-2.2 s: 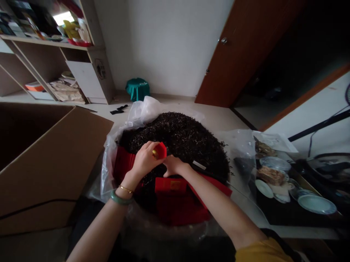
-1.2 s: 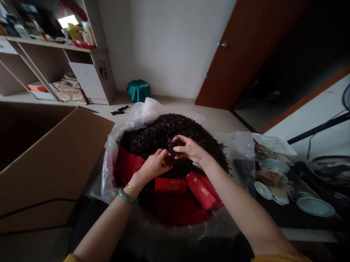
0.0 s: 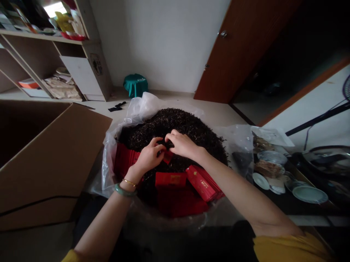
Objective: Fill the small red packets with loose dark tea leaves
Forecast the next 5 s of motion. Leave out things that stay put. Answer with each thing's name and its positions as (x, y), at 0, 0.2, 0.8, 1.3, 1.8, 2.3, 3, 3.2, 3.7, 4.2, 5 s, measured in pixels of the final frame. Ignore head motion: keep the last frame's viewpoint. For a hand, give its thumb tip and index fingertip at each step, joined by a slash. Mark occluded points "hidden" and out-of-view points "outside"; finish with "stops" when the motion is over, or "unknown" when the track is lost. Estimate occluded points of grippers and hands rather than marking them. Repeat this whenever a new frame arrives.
small red tea packet with gold label: (167, 156) (167, 156) (168, 156) (167, 156) (168, 156) (170, 156) (170, 157) (172, 158) (172, 157) (172, 162) (172, 163)
left hand: (163, 151)/(166, 152) (162, 151)/(167, 151) (163, 150)/(166, 151) (163, 150)/(166, 150) (163, 151)/(166, 151) (164, 152)/(167, 153) (169, 153)/(168, 151) (171, 151)/(169, 152) (173, 151)/(171, 151) (176, 154)/(175, 155) (183, 163)/(179, 163)
right hand: (171, 148)/(166, 143) (169, 151)/(164, 145) (175, 168)/(169, 161) (176, 145)/(170, 139) (168, 158)/(165, 155) (174, 158)/(171, 157) (176, 152)/(172, 148) (177, 152)/(178, 140) (177, 150)/(178, 144) (175, 154)/(176, 151) (175, 155)/(176, 154)

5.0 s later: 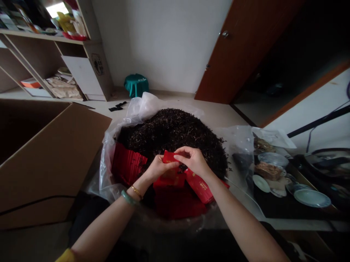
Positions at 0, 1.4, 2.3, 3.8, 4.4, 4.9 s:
small red tea packet with gold label: (170, 164) (173, 166) (177, 175) (175, 180) (151, 175) (141, 181)
black handheld heat sealer with white strip: hidden (200, 160) (187, 161) (195, 163) (198, 160) (202, 161)
left hand: (181, 164)/(177, 164) (183, 167)/(180, 164) (189, 177)/(186, 173) (182, 159)/(178, 167) (165, 158)/(156, 168) (159, 174)/(154, 176)
right hand: (173, 156)/(174, 155) (198, 167)/(200, 159) (185, 166)/(181, 161) (185, 161)/(184, 160) (188, 166)/(187, 165) (185, 178)/(181, 177)

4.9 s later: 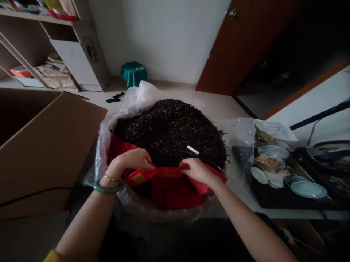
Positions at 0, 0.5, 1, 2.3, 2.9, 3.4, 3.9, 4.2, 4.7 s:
small red tea packet with gold label: hidden hidden hidden (184, 157) (183, 160) (180, 163) (175, 162) (175, 160) (170, 147)
small red tea packet with gold label: (168, 172) (176, 165) (175, 167) (179, 170) stops
left hand: (155, 167)/(150, 169) (162, 158)/(161, 161) (168, 161)/(167, 167) (176, 161)/(178, 149) (177, 164)/(179, 153) (175, 165)/(179, 152) (176, 166)/(181, 155) (175, 164)/(180, 154) (166, 153)/(169, 140)
right hand: (182, 171)/(178, 170) (191, 168)/(187, 164) (177, 165)/(173, 156) (187, 158)/(188, 161) (180, 164)/(175, 161) (183, 160)/(176, 159) (180, 160)/(170, 164) (184, 153)/(171, 158) (193, 135)/(197, 126)

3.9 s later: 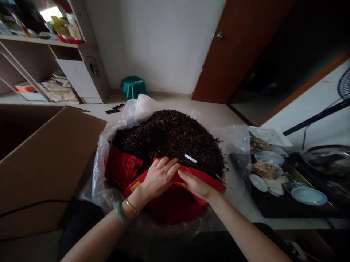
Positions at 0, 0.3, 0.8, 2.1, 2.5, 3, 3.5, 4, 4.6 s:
small red tea packet with gold label: (173, 172) (172, 169) (168, 157) (161, 152) (161, 154) (162, 155) (161, 157) (161, 159) (164, 161)
left hand: (174, 176)/(179, 165) (174, 174)/(178, 164) (164, 163)/(166, 150) (162, 158)/(158, 147) (162, 159)/(160, 148) (163, 159)/(159, 149) (163, 160)/(158, 149) (162, 161)/(157, 148) (163, 152)/(161, 156)
right hand: (177, 170)/(168, 174) (181, 163)/(169, 168) (190, 144)/(194, 135) (163, 140)/(164, 136) (170, 147)/(163, 143) (169, 149)/(161, 147) (165, 150)/(161, 150) (163, 162)/(161, 159) (167, 150)/(167, 152)

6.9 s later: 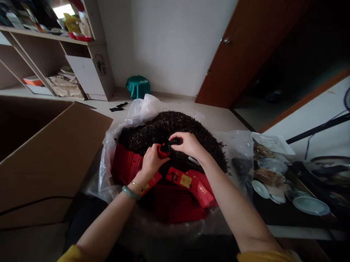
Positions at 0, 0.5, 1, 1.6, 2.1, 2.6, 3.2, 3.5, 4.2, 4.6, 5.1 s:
small red tea packet with gold label: (164, 152) (162, 153) (161, 152) (161, 153) (165, 157) (172, 167) (172, 167) (174, 167) (177, 176) (177, 179) (177, 179)
black handheld heat sealer with white strip: (198, 164) (198, 164) hidden hidden hidden hidden (198, 163) (196, 164) (189, 164) (186, 165) (190, 165)
left hand: (167, 158)/(160, 148) (165, 156)/(159, 147) (165, 154)/(160, 145) (166, 155)/(158, 143) (169, 160)/(163, 146) (174, 154)/(170, 155) (180, 165)/(177, 164) (181, 167)/(178, 166) (184, 177)/(182, 173) (186, 178)/(183, 176) (184, 179)/(183, 176)
right hand: (173, 146)/(169, 141) (173, 143)/(171, 141) (178, 143)/(171, 144) (174, 145)/(172, 141) (168, 156)/(165, 158) (173, 154)/(173, 153) (193, 165)/(193, 154) (194, 169)/(194, 159) (187, 171)/(184, 158) (185, 169)/(181, 163) (188, 173)/(185, 159)

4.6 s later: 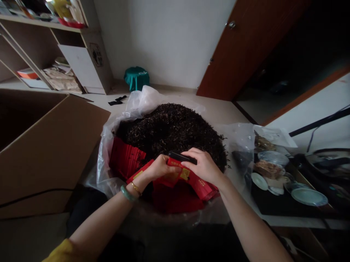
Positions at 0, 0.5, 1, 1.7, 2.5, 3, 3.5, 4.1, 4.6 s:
small red tea packet with gold label: (171, 172) (172, 171) (172, 174) (169, 171) (145, 177) stops
small red tea packet with gold label: (184, 175) (184, 175) (184, 175) (184, 175) (178, 168) (175, 162) (177, 166) (182, 176) (173, 176)
black handheld heat sealer with white strip: (183, 158) (187, 158) (182, 159) (191, 158) (198, 157) stops
left hand: (183, 171)/(181, 168) (182, 171)/(181, 168) (182, 168)/(179, 168) (175, 152)/(171, 162) (157, 166)/(158, 164) (172, 154)/(171, 144) (170, 155)/(172, 152) (174, 158)/(175, 160) (178, 157)/(174, 160)
right hand: (183, 162)/(178, 156) (185, 165)/(183, 152) (181, 163)/(177, 157) (181, 156)/(179, 152) (182, 171)/(183, 169) (178, 164)/(176, 148) (180, 165)/(176, 151) (186, 165)/(178, 149) (165, 175)/(171, 179)

